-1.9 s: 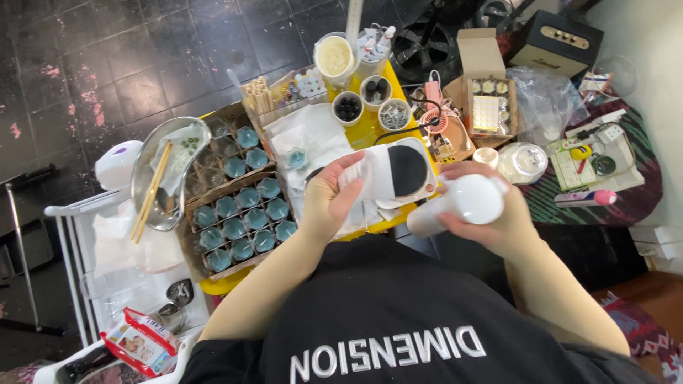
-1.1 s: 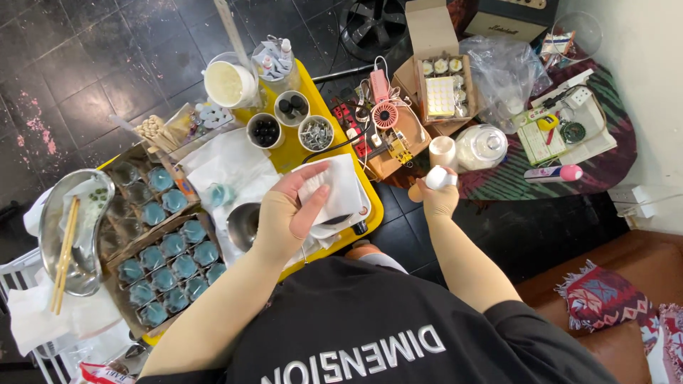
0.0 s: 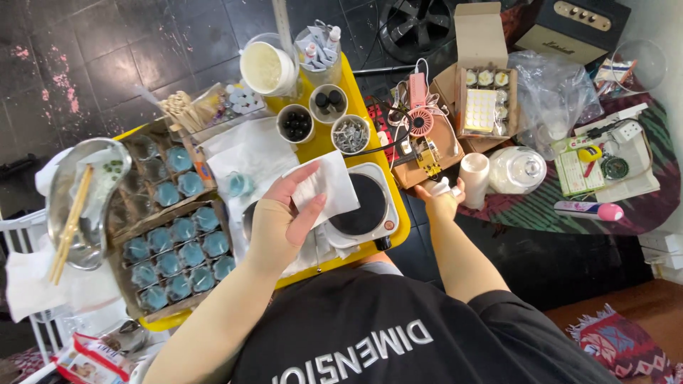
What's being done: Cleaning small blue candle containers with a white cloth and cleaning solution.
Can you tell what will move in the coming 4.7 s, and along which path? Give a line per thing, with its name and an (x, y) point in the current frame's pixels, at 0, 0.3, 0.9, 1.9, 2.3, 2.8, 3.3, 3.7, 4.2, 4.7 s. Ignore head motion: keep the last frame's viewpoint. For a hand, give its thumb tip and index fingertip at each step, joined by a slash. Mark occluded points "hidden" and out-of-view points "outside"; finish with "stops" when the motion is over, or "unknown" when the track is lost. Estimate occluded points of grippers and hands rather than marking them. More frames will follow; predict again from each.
white cleaning cloth: (329, 186) (312, 203) (254, 279) (261, 273) (174, 267) (180, 287) (245, 237) (217, 263) (219, 252) (232, 246)
small blue hexagonal candle jar: (238, 185) (238, 185) (238, 185) (204, 227) (191, 258) (204, 248) (234, 242) (231, 242) (233, 248) (218, 260)
left hand: (322, 202)/(316, 169) (305, 219)/(299, 185) (234, 308)/(222, 287) (190, 261)/(186, 224) (167, 304)/(153, 265) (188, 276)/(186, 243) (215, 266)/(217, 239) (201, 255)/(215, 237) (202, 256)/(218, 236) (180, 265)/(216, 253)
right hand: (431, 188)/(467, 179) (442, 197)/(481, 192) (260, 286)/(262, 257) (260, 278)/(262, 265) (173, 286)/(172, 278) (200, 303)/(166, 282) (247, 246)/(242, 235) (239, 279)/(199, 261) (245, 272)/(218, 246) (240, 247)/(233, 239)

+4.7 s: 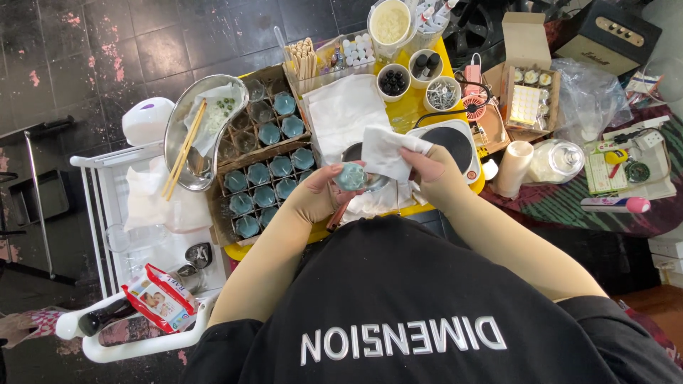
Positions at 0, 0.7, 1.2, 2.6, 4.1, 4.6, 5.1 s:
white cleaning cloth: (388, 153) (364, 171) (381, 162) (383, 160) (372, 158) (384, 156) (384, 166)
small blue hexagonal candle jar: (350, 177) (351, 177) (360, 179) (354, 171) (367, 196) (359, 192) (357, 171)
left hand: (338, 167)/(361, 164) (345, 162)/(362, 158) (352, 171)/(362, 164) (354, 183)/(342, 146) (359, 199)/(366, 150) (347, 193)/(366, 155) (359, 187)/(355, 156)
right hand: (401, 151)/(386, 148) (381, 184)/(367, 171) (387, 159)/(384, 153) (391, 158)/(382, 157) (394, 170)/(363, 145) (396, 166)/(371, 135) (390, 157)/(378, 140)

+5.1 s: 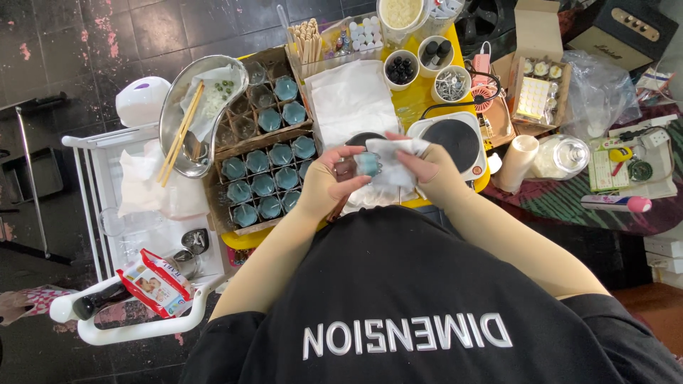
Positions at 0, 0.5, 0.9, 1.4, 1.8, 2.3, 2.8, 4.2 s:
white cleaning cloth: (392, 161) (384, 164) (401, 150) (392, 162) (387, 152) (391, 146) (370, 161) (377, 166)
small blue hexagonal candle jar: (365, 164) (357, 159) (362, 167) (367, 172) (363, 166) (352, 170) (360, 173) (363, 173)
left hand: (365, 181)/(362, 149) (367, 173)/(354, 146) (360, 186)/(353, 157) (364, 191)/(362, 174) (359, 171)/(359, 155) (340, 157)/(358, 162) (349, 157)/(369, 162) (350, 158)/(356, 153)
right hand: (399, 152)/(387, 134) (389, 170)/(374, 157) (414, 163)/(397, 141) (404, 178)/(379, 156) (398, 161)/(388, 137) (406, 165)/(397, 151) (385, 177)/(375, 161) (386, 173)/(376, 168)

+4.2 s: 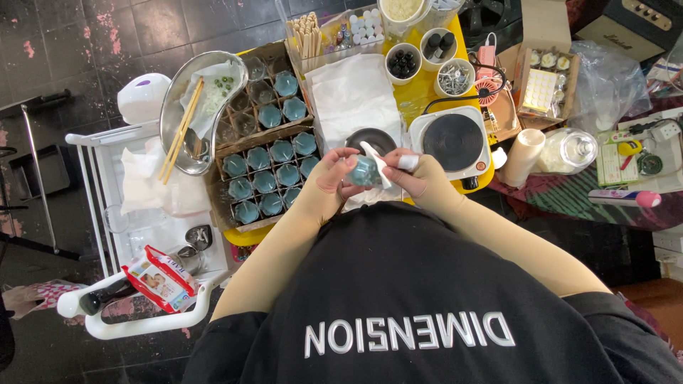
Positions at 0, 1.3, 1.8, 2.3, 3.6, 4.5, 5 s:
white cleaning cloth: (377, 164) (384, 164) (406, 163) (394, 170) (409, 153) (470, 195) (467, 194)
small blue hexagonal candle jar: (363, 172) (370, 178) (360, 177) (373, 182) (374, 173) (372, 157) (370, 154)
left hand: (349, 156)/(356, 151) (366, 198)/(349, 161) (356, 197)/(336, 157) (365, 202)/(349, 164) (368, 195)/(347, 160) (368, 174)/(351, 145) (367, 173)/(349, 144)
right hand: (386, 171)/(377, 166) (400, 165)/(389, 146) (421, 179)/(404, 171) (398, 188)/(388, 171) (415, 154)/(412, 138) (467, 181)/(472, 186) (466, 183)/(475, 184)

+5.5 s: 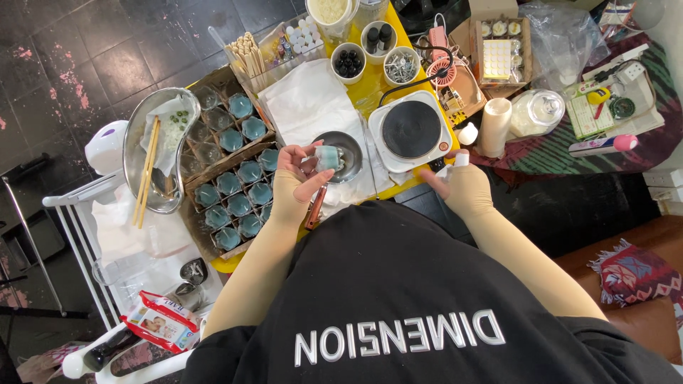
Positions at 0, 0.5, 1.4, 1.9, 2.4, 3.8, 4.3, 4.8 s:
white cleaning cloth: (449, 170) (453, 166) (454, 192) (443, 203) (447, 186) (447, 192) (394, 189) (394, 185)
small blue hexagonal candle jar: (329, 158) (330, 160) (424, 109) stops
left hand: (329, 175)/(304, 153) (331, 176)/(308, 154) (429, 124)/(429, 92) (377, 138)/(365, 105) (253, 113)/(224, 109) (263, 110)/(226, 107) (263, 115)/(219, 103) (262, 122)/(230, 108)
right hand: (430, 170)/(453, 155) (434, 170)/(453, 165) (458, 185)/(456, 178) (438, 207)/(436, 190) (440, 182)/(455, 163) (442, 183)/(458, 182) (403, 181)/(393, 169) (418, 157)/(385, 164)

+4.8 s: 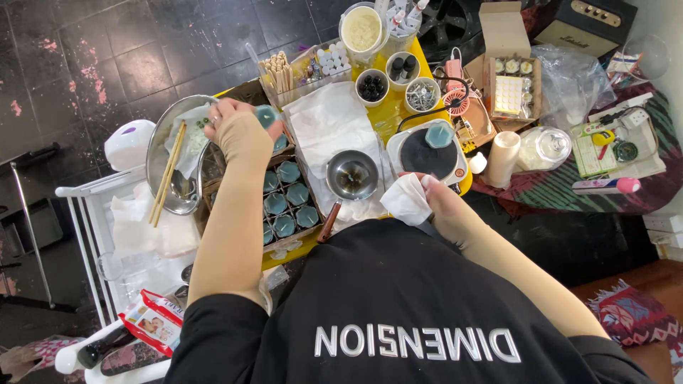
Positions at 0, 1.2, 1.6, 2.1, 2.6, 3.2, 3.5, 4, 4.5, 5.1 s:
white cleaning cloth: (406, 199) (351, 180) (368, 169) (364, 184) (360, 172) (363, 166) (360, 177) (363, 171) (366, 180) (366, 176)
small blue hexagonal candle jar: (266, 117) (334, 182) (330, 182) (333, 178) (331, 183) (340, 184) (335, 180) (331, 180) (326, 178) (340, 178)
left hand: (281, 129)/(251, 113) (334, 182)/(330, 174) (324, 184)/(319, 172) (321, 175)/(321, 170) (315, 173)/(331, 172) (339, 197)/(335, 175) (328, 183)/(328, 168) (317, 176)/(328, 166) (315, 175)/(322, 166) (338, 190)/(332, 168)
right hand: (431, 174)/(398, 178) (371, 189)/(338, 170) (376, 177)/(355, 154) (373, 189)/(343, 172) (368, 168)/(355, 148) (370, 167)/(357, 141) (373, 187)/(349, 154) (369, 174)/(361, 140) (379, 194)/(351, 163) (366, 181)/(357, 150)

